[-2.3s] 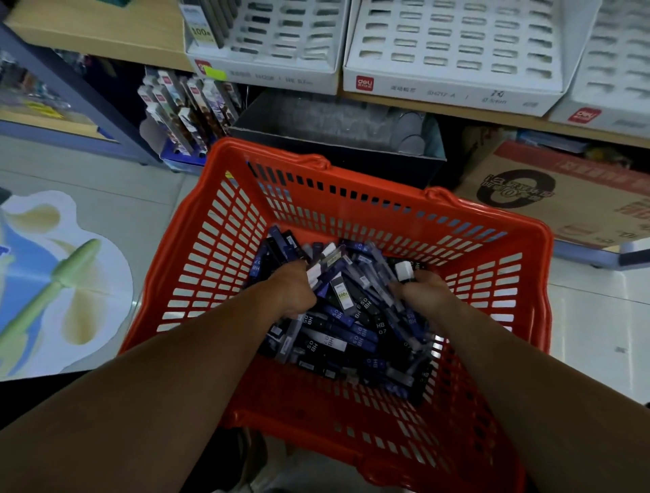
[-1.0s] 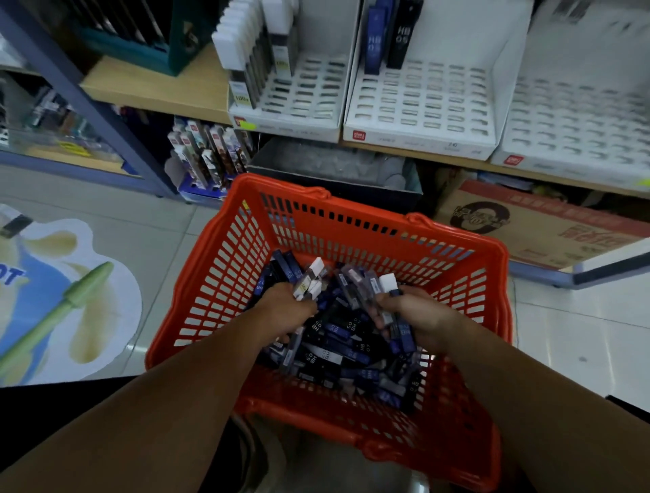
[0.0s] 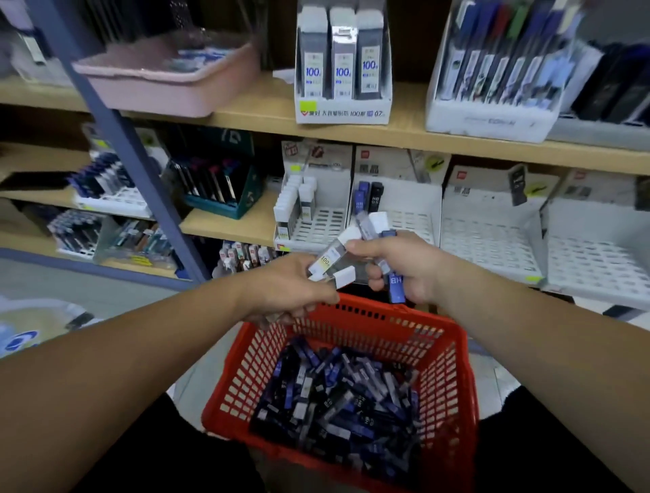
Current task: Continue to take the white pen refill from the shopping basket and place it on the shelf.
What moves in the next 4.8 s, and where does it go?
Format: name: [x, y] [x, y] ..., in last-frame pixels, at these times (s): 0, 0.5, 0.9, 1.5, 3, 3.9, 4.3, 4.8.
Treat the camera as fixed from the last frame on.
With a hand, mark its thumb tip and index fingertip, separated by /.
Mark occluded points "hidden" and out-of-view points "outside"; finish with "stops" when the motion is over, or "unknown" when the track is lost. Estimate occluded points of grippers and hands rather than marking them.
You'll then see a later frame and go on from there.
white-capped refill case: [335, 252] [334, 220] [319, 195] [305, 204] [301, 183] stops
white-capped refill case: [340, 278] [305, 227] [276, 218] [266, 215] [313, 194] [304, 204] [301, 197] [301, 196]
white-capped refill case: hidden hidden hidden hidden [278, 233] [289, 232] [289, 224] [304, 210]
white-capped refill case: hidden [275, 278] [257, 264] [242, 268] hidden [268, 270] [279, 248] [274, 245]
white-capped refill case: [381, 226] [376, 195] [350, 169] [318, 184] [352, 164] [319, 182] [317, 181] [353, 175]
clear grey refill case: [368, 232] [363, 200] [339, 172] [312, 188] [341, 167] [313, 186] [310, 187] [341, 182]
blue refill case: [393, 274] [382, 240] [355, 183] [324, 194] [358, 193] [325, 191] [325, 191] [363, 214]
left hand: [339, 298]/[334, 288] [321, 237]/[313, 228] [296, 222]/[286, 231] [286, 209]/[277, 239] [301, 240]/[290, 233] [292, 236]/[293, 242] [291, 216]/[297, 222] [282, 210]/[287, 221]
right hand: [346, 248]/[348, 251] [344, 216]/[351, 212] [327, 183]/[336, 171] [308, 197]/[310, 186] [325, 176]/[331, 175] [305, 192]/[312, 191] [300, 195]/[307, 194] [327, 198]/[331, 193]

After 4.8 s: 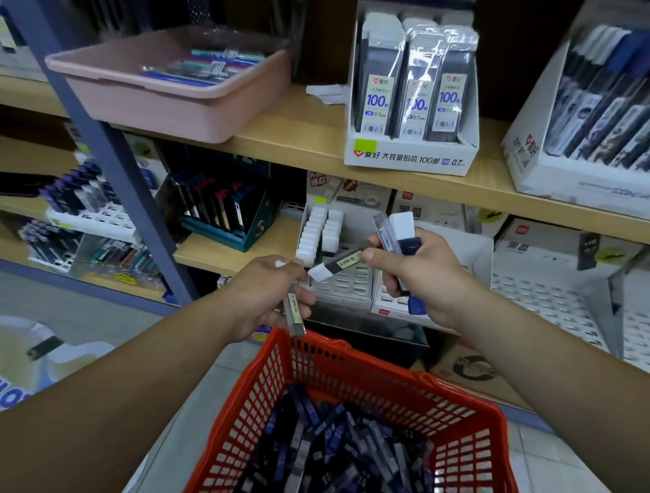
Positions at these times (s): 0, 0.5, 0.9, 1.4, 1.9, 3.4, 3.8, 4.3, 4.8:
white-capped refill case: [336, 265] [340, 295] [343, 275] [332, 258] [329, 256] hidden hidden hidden hidden
white-capped refill case: [292, 305] [293, 298] [288, 292] [298, 273] [290, 260] [329, 253] [328, 268] [328, 262] [325, 267]
white-capped refill case: [403, 229] [388, 244] [369, 236] [358, 235] [346, 232] [372, 235] [358, 225] [349, 235] [338, 245]
clear grey refill case: [386, 236] [372, 251] [359, 245] [348, 243] [338, 239] [357, 243] [345, 232] [340, 240] [331, 250]
blue refill case: [413, 280] [405, 293] [379, 253] [365, 250] [354, 245] [384, 283] [368, 241] [357, 248] [346, 254]
left hand: [307, 262]/[310, 273] [329, 271]/[322, 265] [312, 249]/[309, 260] [296, 264]/[294, 251] [287, 250]/[274, 233] [320, 251]/[320, 256] [324, 269]/[322, 272] [298, 293]/[307, 281] [299, 294]/[306, 288]
right hand: [367, 254]/[371, 247] [352, 271]/[358, 263] [348, 261]/[346, 245] [338, 251]/[341, 235] [334, 250]/[334, 236] [340, 259]/[342, 258] [330, 245]/[338, 233] [328, 251]/[334, 240] [322, 259]/[335, 257]

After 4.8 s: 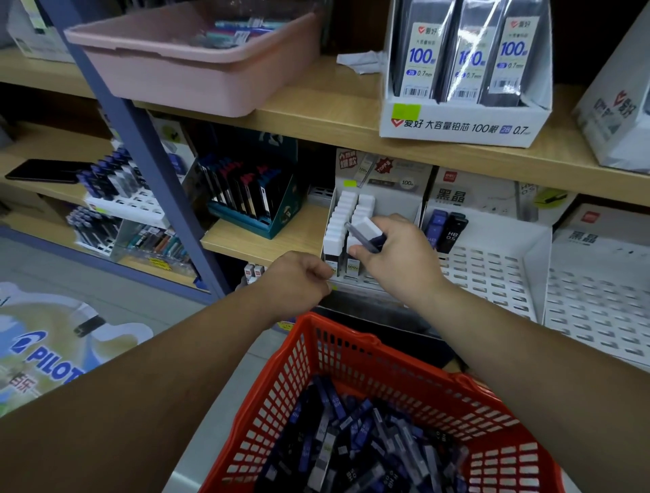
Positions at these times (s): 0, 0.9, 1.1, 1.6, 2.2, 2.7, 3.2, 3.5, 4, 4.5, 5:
white-capped refill case: [354, 256] [361, 229] [361, 229] hidden hidden hidden hidden hidden hidden hidden hidden
white-capped refill case: [369, 232] [384, 267] [346, 236] [377, 250] [356, 253] [354, 260] [358, 260] [360, 260] stops
white-capped refill case: hidden hidden [409, 272] [417, 267] [426, 263] [426, 264] [428, 277] [430, 257] [385, 223] [384, 216] [387, 215]
clear grey refill case: [361, 238] [409, 315] [411, 290] [421, 265] [441, 270] [443, 270] [446, 273] [472, 260] [454, 248] [456, 249] [444, 265]
blue refill case: [378, 242] [441, 324] [445, 321] [447, 306] [454, 306] [458, 303] [477, 310] [494, 301] [477, 295] [475, 295] [468, 294]
left hand: [325, 284]/[333, 278] [369, 242]/[369, 259] [331, 215]/[333, 223] [359, 233]/[358, 227] [350, 243]/[353, 236] [346, 246]/[351, 242] [410, 233]/[413, 245] [412, 216]/[416, 213] [381, 209]/[380, 207] [384, 204]/[387, 200] [379, 192]/[391, 192]
right hand: [351, 247]/[365, 245] [379, 311]/[388, 305] [387, 296]/[400, 299] [392, 264]/[388, 269] [412, 246]/[407, 271] [416, 251]/[400, 260] [421, 273]/[415, 281] [444, 261]/[437, 267] [437, 249]/[435, 262] [435, 251]/[431, 264] [440, 260]/[430, 253]

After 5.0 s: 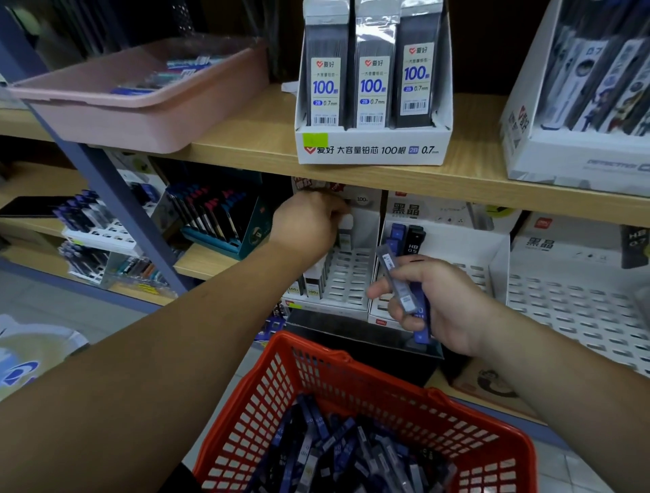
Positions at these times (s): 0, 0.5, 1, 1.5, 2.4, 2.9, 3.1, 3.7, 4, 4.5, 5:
clear grey refill case: [397, 280] [392, 265] [400, 262] [445, 253] [432, 243] stops
blue refill case: [420, 308] [429, 303] [444, 299] [500, 257] [462, 230] [462, 268] [439, 265] [384, 256] [389, 255] stops
left hand: [334, 210]/[348, 209] [333, 229]/[340, 214] [369, 254]/[368, 254] [389, 287]/[392, 286] [394, 302]/[389, 293] [435, 283]/[432, 294] [437, 285]/[436, 282] [376, 246]/[386, 235] [382, 244]/[388, 235] [383, 253]/[393, 241] [384, 269]/[388, 243]
right hand: [392, 275]/[384, 269] [394, 273]/[383, 264] [414, 251]/[395, 262] [463, 254]/[463, 254] [439, 232]/[439, 222] [474, 223]/[439, 234] [454, 221]/[431, 238] [407, 295]/[418, 268] [407, 306]/[420, 268] [407, 305]/[422, 267] [410, 315]/[422, 287]

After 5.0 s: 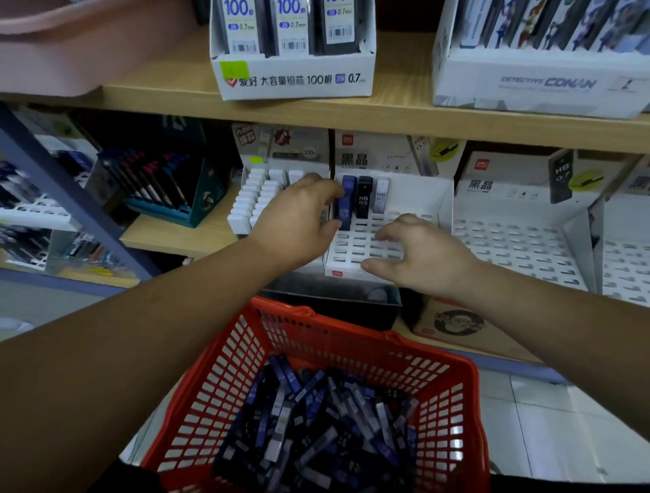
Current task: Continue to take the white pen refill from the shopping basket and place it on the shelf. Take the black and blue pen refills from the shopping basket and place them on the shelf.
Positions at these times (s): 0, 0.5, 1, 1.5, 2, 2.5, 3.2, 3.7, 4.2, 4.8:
red shopping basket: [323, 407] [320, 447] [338, 430] [344, 416] stops
bunch of black and blue refill cases: hidden hidden hidden hidden hidden hidden hidden hidden [375, 400] [395, 410]
left hand: [335, 220]/[339, 194] [309, 426]/[314, 413] [286, 428]/[286, 414] [285, 442]/[270, 405] [314, 419]/[274, 367] [307, 420]/[285, 405] [271, 464]/[262, 435] [275, 455]/[292, 418] [283, 452]/[282, 430] [329, 407]/[312, 395]
right hand: [362, 262]/[375, 236] [394, 414]/[411, 386] [403, 375]/[414, 329] [344, 431]/[355, 436] [372, 402]/[393, 386] [367, 405]/[380, 379] [314, 487]/[315, 427] [338, 440]/[341, 415] [365, 409]/[361, 390] [348, 386]/[372, 408]

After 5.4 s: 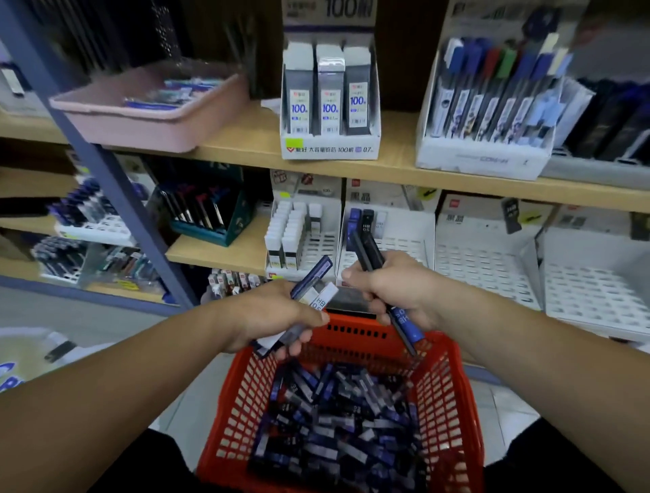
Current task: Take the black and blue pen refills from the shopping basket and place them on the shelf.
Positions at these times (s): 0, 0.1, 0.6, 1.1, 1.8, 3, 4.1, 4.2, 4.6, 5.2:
clear grey refill case: [315, 307] [317, 298] [332, 292] [347, 292] [403, 241] [381, 230] [384, 227] [384, 227] [384, 227] hidden
blue refill case: [312, 278] [312, 272] [328, 260] [320, 263] [372, 259] [355, 248] [374, 249] [379, 250] [411, 250] [408, 248]
bunch of white and blue refill cases: [284, 325] [287, 320] [308, 303] [310, 301] [361, 268] [349, 277] [361, 277] [369, 276] [381, 247] [376, 237]
bunch of black and blue refill cases: [386, 288] [379, 280] [385, 278] [399, 277] [443, 241] [393, 211] [418, 241] [424, 239] [456, 264] [456, 265]
left hand: [332, 321]/[314, 330] [332, 314]/[314, 322] [346, 303]/[332, 307] [347, 288]/[343, 294] [371, 277]/[361, 274] [380, 266]/[367, 272] [396, 271]/[388, 263] [397, 282]/[388, 276] [406, 255]/[399, 244] [409, 231]/[397, 248]
right hand: [342, 276]/[351, 281] [332, 265]/[345, 270] [342, 270]/[349, 273] [358, 266]/[364, 270] [420, 233]/[424, 232] [388, 220]/[387, 220] [387, 231]/[386, 236] [395, 228]/[395, 237] [422, 243]/[424, 256] [418, 253]/[421, 257]

